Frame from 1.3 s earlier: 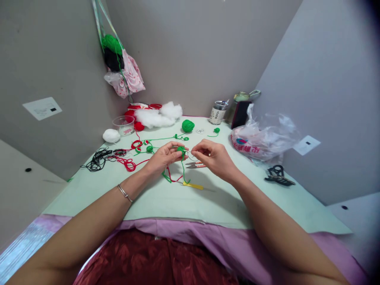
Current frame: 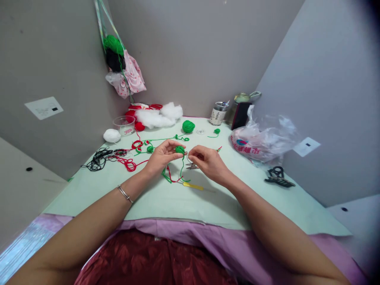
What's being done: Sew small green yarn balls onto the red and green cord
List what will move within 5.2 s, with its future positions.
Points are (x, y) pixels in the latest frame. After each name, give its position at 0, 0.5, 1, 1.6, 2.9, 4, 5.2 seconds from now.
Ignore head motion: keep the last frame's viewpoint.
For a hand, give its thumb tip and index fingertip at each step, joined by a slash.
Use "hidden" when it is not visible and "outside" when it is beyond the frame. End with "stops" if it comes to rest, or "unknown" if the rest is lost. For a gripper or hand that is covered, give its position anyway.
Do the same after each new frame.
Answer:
small green crocheted ball: (179, 150) (181, 153) (185, 157) (187, 159) (184, 163) (179, 160) (178, 160)
left hand: (183, 155)/(180, 147) (185, 158)/(180, 150) (189, 161)/(187, 152) (190, 161)/(186, 157) (191, 158)/(189, 161) (186, 153)/(185, 158) (185, 152)/(184, 157)
right hand: (190, 156)/(190, 159) (186, 158)/(187, 158) (190, 152)/(188, 152) (190, 150)/(190, 155) stops

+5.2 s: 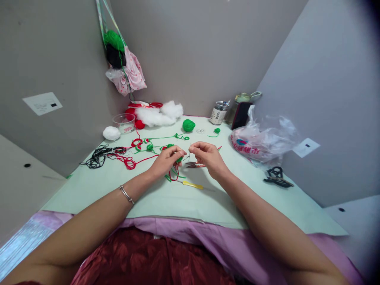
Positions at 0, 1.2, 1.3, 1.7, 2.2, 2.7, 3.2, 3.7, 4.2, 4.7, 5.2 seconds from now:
small green crocheted ball: (179, 159) (181, 161) (186, 162) (184, 157) (185, 156) (181, 151) (192, 163) (190, 160) (181, 152) (181, 154) (186, 161)
metal sewing needle: (189, 153) (192, 150) (194, 148) (221, 131) (217, 132) (191, 151) (203, 140) (195, 150) hidden hidden hidden
red thread snips: (198, 165) (198, 165) (198, 165) (198, 165) (198, 165) (198, 165) (198, 165) (198, 165) (201, 164) (201, 148) (196, 155)
left hand: (186, 151)/(185, 156) (192, 159)/(189, 161) (192, 158)/(192, 160) (186, 156)/(187, 154) (186, 156)/(189, 153) (183, 147)/(185, 150) (194, 160)/(189, 159) (190, 161)/(193, 157) (183, 151)/(187, 146) (185, 158)/(188, 143) (188, 167)/(192, 149)
right hand: (190, 148)/(191, 152) (193, 144)/(194, 149) (194, 143)/(196, 149) (222, 128)/(227, 134) (217, 131)/(217, 133) (196, 151)/(197, 160) (200, 136)/(208, 146) (200, 141)/(198, 147) (203, 167)/(199, 166) (199, 148)/(200, 157) (189, 156)/(193, 167)

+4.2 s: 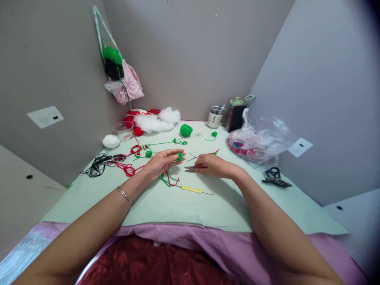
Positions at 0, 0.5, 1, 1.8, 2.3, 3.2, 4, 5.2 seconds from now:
small green crocheted ball: (179, 158) (179, 159) (184, 166) (177, 169) stops
metal sewing needle: hidden hidden hidden (187, 155) (184, 154) (180, 151) stops
red thread snips: (197, 169) (196, 153) (192, 160) (201, 160) (211, 172) hidden hidden hidden
left hand: (180, 156)/(184, 151) (183, 163)/(185, 148) (186, 171)/(190, 153) (181, 159)/(185, 155) (153, 136)/(154, 134) (171, 146)/(175, 151) (176, 150)/(180, 155) (176, 156)/(183, 146)
right hand: (201, 171)/(198, 170) (196, 152)/(198, 161) (187, 161)/(191, 171) (194, 156)/(193, 159) (209, 141)/(211, 143) (186, 150)/(187, 153) (183, 150)/(186, 153) (180, 154)/(180, 159)

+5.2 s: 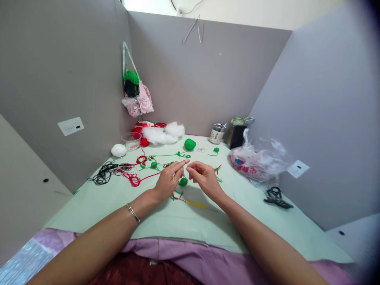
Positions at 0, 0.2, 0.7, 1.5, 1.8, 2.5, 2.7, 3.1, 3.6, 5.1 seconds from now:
metal sewing needle: (187, 163) (187, 163) (187, 164) (188, 165) (188, 165) (187, 165) (186, 165) (184, 167) (188, 166) (199, 161)
left hand: (183, 169)/(190, 160) (184, 170)/(191, 161) (184, 171)/(192, 162) (185, 172)/(191, 163) (184, 172)/(192, 165) (184, 172)/(192, 168) (185, 168)/(186, 166) (186, 167)/(183, 171) (187, 171)/(184, 174) (146, 160)/(144, 158)
right hand: (188, 167)/(187, 172) (188, 167)/(186, 171) (188, 167)/(187, 172) (188, 167)/(189, 172) (188, 168)/(190, 172) (188, 168)/(189, 173) (188, 168)/(189, 173) (189, 169)/(189, 173) (190, 168)/(190, 170) (200, 160)/(199, 162)

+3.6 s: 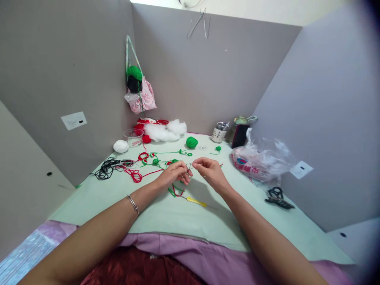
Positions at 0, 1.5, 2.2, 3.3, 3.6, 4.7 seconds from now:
metal sewing needle: (191, 164) (201, 159) (188, 166) stops
short red and green cord: hidden (147, 157) (183, 162) (183, 163) (183, 165) (187, 168)
left hand: (190, 169)/(186, 171) (148, 157)/(146, 155) (183, 163)/(182, 162) (184, 163)/(182, 163) (185, 165)/(182, 164) (188, 167)/(187, 167)
right hand: (192, 165)/(192, 168) (203, 158)/(202, 160) (193, 168)/(190, 171) (192, 170)/(190, 174) (193, 171)/(191, 174) (191, 168)/(190, 169)

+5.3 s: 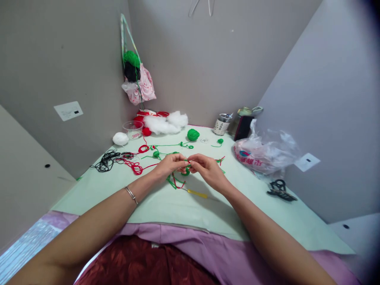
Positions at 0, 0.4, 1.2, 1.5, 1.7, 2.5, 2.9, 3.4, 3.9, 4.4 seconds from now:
metal sewing needle: (188, 162) (196, 162) (222, 143) (223, 143) (210, 148) (191, 162) (189, 164) (192, 158) (199, 159) (220, 147)
short red and green cord: (188, 166) (191, 173) (189, 171) (189, 171) (187, 164) (185, 161) (186, 163) (188, 161) (191, 166) (191, 164)
left hand: (191, 164)/(188, 164) (194, 173)/(190, 173) (192, 170)/(188, 170) (192, 170)/(188, 169) (191, 165)/(187, 163) (188, 162)/(184, 159) (187, 166)/(187, 164) (186, 162)/(188, 162) (195, 169)/(191, 165) (193, 168)/(191, 164)
right hand: (191, 164)/(187, 162) (199, 152)/(199, 156) (222, 140)/(226, 147) (223, 141)/(226, 146) (209, 149)/(209, 150) (196, 167)/(193, 169) (193, 167)/(191, 171) (196, 158)/(195, 159) (203, 151)/(204, 154) (219, 144)/(225, 150)

